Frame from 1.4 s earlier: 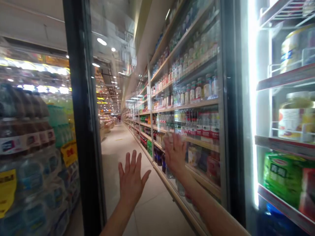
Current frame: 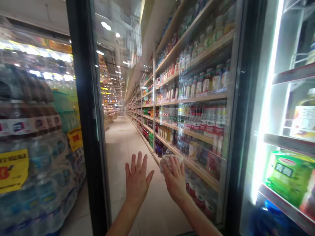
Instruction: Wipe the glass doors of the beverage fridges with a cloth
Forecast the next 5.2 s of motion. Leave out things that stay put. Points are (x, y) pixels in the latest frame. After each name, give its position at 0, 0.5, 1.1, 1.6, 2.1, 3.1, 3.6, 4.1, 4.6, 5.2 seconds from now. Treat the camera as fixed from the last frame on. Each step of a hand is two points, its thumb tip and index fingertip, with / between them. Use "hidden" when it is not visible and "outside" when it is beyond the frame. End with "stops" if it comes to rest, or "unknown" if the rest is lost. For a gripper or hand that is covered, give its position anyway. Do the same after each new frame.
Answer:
white cleaning cloth: (171, 162) (196, 171) (201, 161) (155, 161) (123, 185) (183, 116) (207, 119) (210, 115) (191, 125) (204, 141)
left hand: (151, 168)/(146, 155) (147, 175)/(146, 162) (135, 188)/(135, 173) (121, 198)/(118, 183) (101, 196)/(95, 181) (126, 139)/(116, 123) (135, 138)/(122, 122) (146, 132)/(139, 118) (146, 132)/(139, 118) (148, 141)/(142, 128)
right hand: (173, 171)/(166, 161) (192, 177)/(189, 166) (190, 171)/(193, 160) (153, 174)/(145, 167) (118, 195)/(107, 191) (168, 119)/(167, 108) (196, 123)/(200, 112) (202, 121)/(206, 111) (187, 133)/(184, 122) (200, 145)/(198, 134)

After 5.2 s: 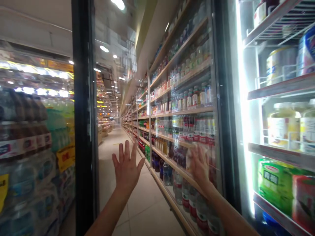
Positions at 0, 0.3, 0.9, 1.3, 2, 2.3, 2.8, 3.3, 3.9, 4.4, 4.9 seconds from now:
white cleaning cloth: (196, 153) (176, 135) (191, 111) (185, 106) (129, 107) (107, 119) (113, 118) (157, 104) (181, 113) (213, 112) (205, 140)
left hand: (143, 157)/(136, 145) (137, 142)/(131, 131) (128, 127)/(123, 116) (128, 128)/(123, 116) (106, 135)/(101, 119) (92, 132)/(84, 115) (93, 128)/(86, 111) (122, 129)/(118, 114) (143, 136)/(141, 124) (158, 142)/(156, 130) (166, 172)/(164, 157)
right hand: (193, 158)/(190, 147) (177, 143)/(171, 133) (186, 117)/(182, 109) (177, 113)/(175, 103) (127, 115)/(117, 106) (105, 128)/(93, 122) (110, 135)/(99, 130) (154, 118)/(148, 109) (178, 121)/(171, 114) (210, 119)/(207, 110) (202, 152)/(200, 140)

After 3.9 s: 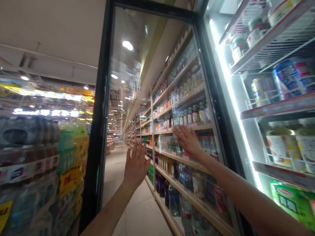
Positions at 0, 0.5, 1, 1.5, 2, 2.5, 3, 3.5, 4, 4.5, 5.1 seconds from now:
white cleaning cloth: (183, 133) (214, 131) (210, 159) (185, 201) (173, 186) (151, 189) outside (181, 197) (201, 198) (227, 218) (204, 190)
left hand: (148, 158)/(146, 145) (163, 163)/(160, 150) (171, 197)/(169, 180) (165, 218)/(165, 198) (142, 231)/(148, 210) outside outside outside/(152, 218) (173, 234)/(176, 214) (179, 235)/(184, 216) (172, 214)/(172, 196)
right hand: (181, 141)/(174, 134) (211, 138)/(207, 129) (208, 173)/(204, 160) (189, 201)/(176, 193) (176, 196)/(163, 189) (152, 210)/(142, 198) outside (183, 211)/(172, 200) (204, 216)/(193, 203) (226, 222)/(217, 205) (202, 199)/(201, 184)

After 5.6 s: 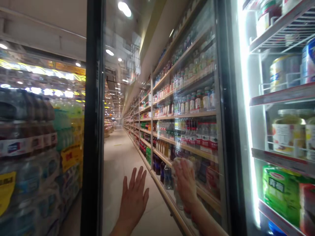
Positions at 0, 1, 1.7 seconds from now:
white cleaning cloth: (182, 167) (194, 151) (203, 147)
left hand: (144, 186)/(146, 171) (144, 184)/(145, 169) (142, 171)/(143, 157)
right hand: (182, 174)/(176, 164) (191, 160)/(191, 149) (196, 154)/(199, 143)

